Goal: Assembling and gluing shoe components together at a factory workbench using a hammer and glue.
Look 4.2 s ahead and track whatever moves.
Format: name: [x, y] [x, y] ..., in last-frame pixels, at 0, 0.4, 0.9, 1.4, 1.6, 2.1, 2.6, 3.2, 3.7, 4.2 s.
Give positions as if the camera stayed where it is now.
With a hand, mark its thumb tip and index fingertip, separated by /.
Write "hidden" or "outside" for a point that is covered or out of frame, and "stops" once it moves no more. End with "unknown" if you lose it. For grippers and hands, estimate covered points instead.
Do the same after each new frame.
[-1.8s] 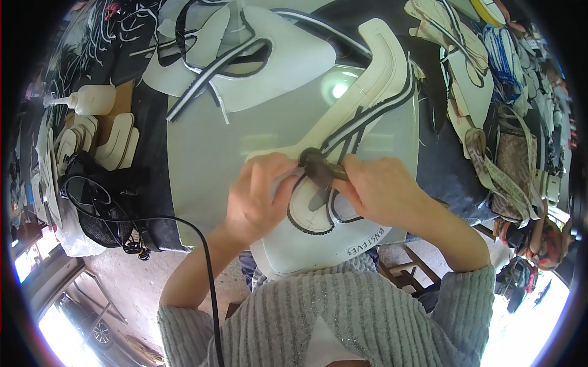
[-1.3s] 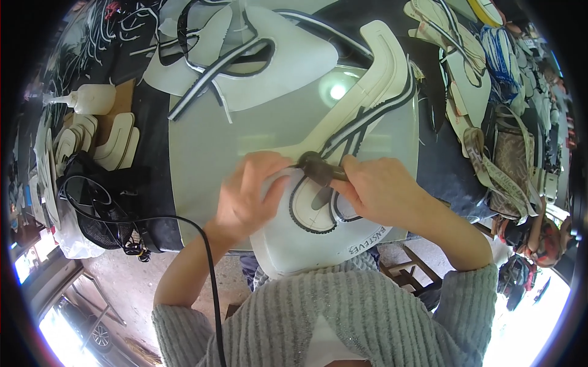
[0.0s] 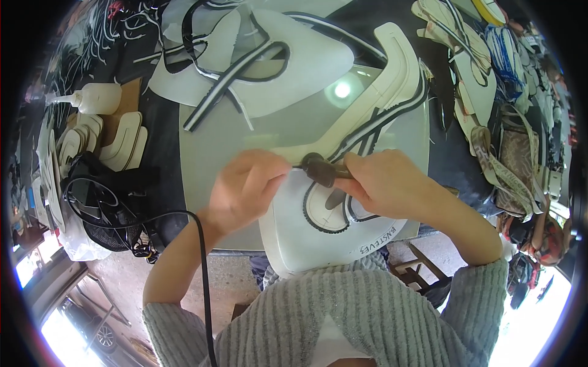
hammer with wooden handle: [339, 172] [329, 171] [310, 170] [400, 108] [423, 170] [345, 211] [350, 201] [405, 181] [420, 180] [352, 199]
white shoe upper with striped trim: [301, 243] [301, 245] [299, 246] [303, 245] [303, 245] [303, 246] [308, 247] [314, 249] [301, 242] [312, 247]
left hand: [277, 174]/[276, 162] [275, 186]/[281, 180] [267, 187]/[271, 180] [260, 172]/[258, 167] [251, 178]/[245, 166] [293, 157]/[291, 142] [299, 150]/[301, 137] [301, 167]/[286, 149] [355, 226]/[361, 209] [308, 166]/[322, 148]
right hand: [337, 183]/[360, 177] [327, 184]/[353, 176] [313, 186]/[334, 174] [382, 118]/[370, 116] [409, 172]/[407, 153] [347, 221]/[367, 215] [347, 210]/[366, 206] [398, 186]/[392, 199] [412, 180]/[404, 192] [353, 212]/[371, 211]

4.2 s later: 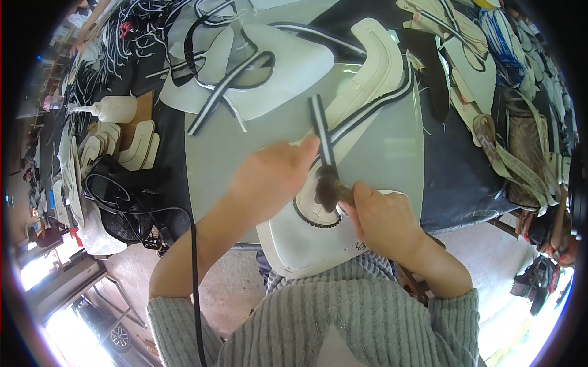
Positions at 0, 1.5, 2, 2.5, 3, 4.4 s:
hammer with wooden handle: [344, 194] [342, 213] [341, 211] [341, 211] [339, 199] [344, 166]
white shoe upper with striped trim: [301, 240] [297, 232] [299, 235] [294, 240] [292, 234] [287, 235]
left hand: [298, 163]/[307, 144] [286, 178]/[289, 169] [291, 174]/[289, 164] [290, 170]/[288, 160] [282, 190]/[295, 168] [281, 194]/[284, 179]
right hand: [346, 207]/[365, 206] [327, 214]/[318, 189] [324, 211]/[317, 187] [326, 211]/[316, 186] [345, 201]/[332, 183] [339, 176]/[357, 167]

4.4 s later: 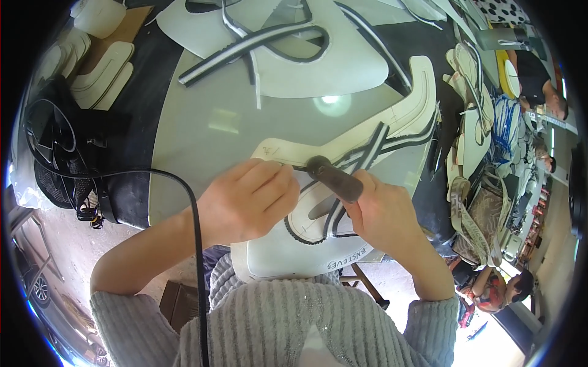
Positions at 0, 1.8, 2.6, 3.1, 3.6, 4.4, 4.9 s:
hammer with wooden handle: [347, 188] [390, 216] [389, 217] [387, 217] [389, 215] hidden hidden
cream curved template board: [326, 151] [326, 151] [326, 151] [326, 151] [326, 151] [324, 166] [373, 169]
white shoe upper with striped trim: [280, 252] [123, 235] [289, 25] hidden outside stops
white shoe upper with striped trim: [335, 62] [335, 62] [335, 62] [335, 62] [339, 50] [434, 246] [431, 259]
left hand: [273, 197]/[287, 184] [80, 351]/[37, 277] [314, 85]/[309, 22] unknown
right hand: [339, 196]/[360, 194] [375, 220]/[385, 223] [372, 222]/[383, 218] [370, 222]/[381, 220] [372, 219]/[382, 221] [453, 256]/[458, 240] [449, 268]/[455, 252]

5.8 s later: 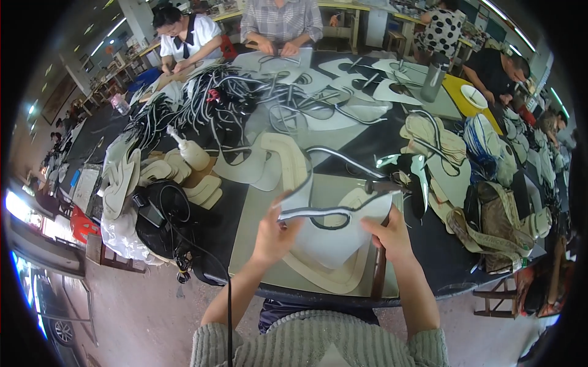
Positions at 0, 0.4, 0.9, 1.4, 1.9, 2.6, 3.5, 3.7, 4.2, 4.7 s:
hammer with wooden handle: [381, 239] [382, 247] [385, 232] [384, 245] [378, 237] [380, 239] [378, 241] [378, 241] [390, 220] [384, 220]
cream curved template board: [296, 202] [296, 202] [296, 202] [296, 202] [296, 202] [296, 202] [296, 202] [296, 202] [305, 228] [306, 226]
white shoe upper with striped trim: [331, 241] [330, 255] [335, 233] [334, 253] [331, 252] [326, 252] [330, 254] [338, 255] [335, 252] [336, 248]
left hand: [300, 219]/[290, 195] [308, 239]/[297, 210] [305, 230]/[290, 202] [306, 258]/[286, 222] [302, 260]/[281, 221] [300, 262]/[283, 223] [317, 268]/[327, 255] [327, 267]/[334, 253] [318, 278]/[340, 261] [321, 276]/[338, 262]
right hand: [365, 220]/[370, 206] [362, 236]/[368, 225] [359, 219]/[372, 208] [360, 240]/[371, 226] [355, 237]/[360, 221] [356, 241]/[362, 223] [357, 242]/[364, 227] [357, 241]/[365, 227] [370, 220]/[382, 209] [359, 231]/[376, 212]

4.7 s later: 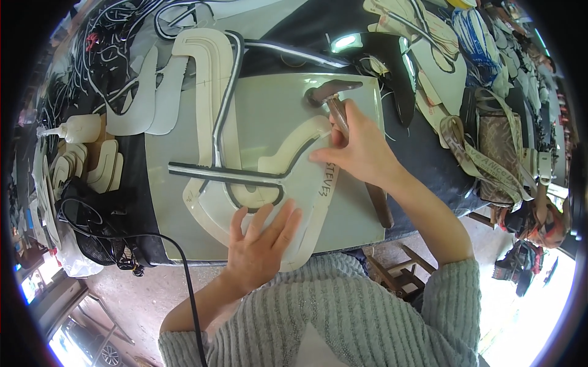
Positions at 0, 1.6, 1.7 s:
left hand: [275, 234]/[292, 211] [281, 238]/[284, 210] [283, 237]/[277, 206]

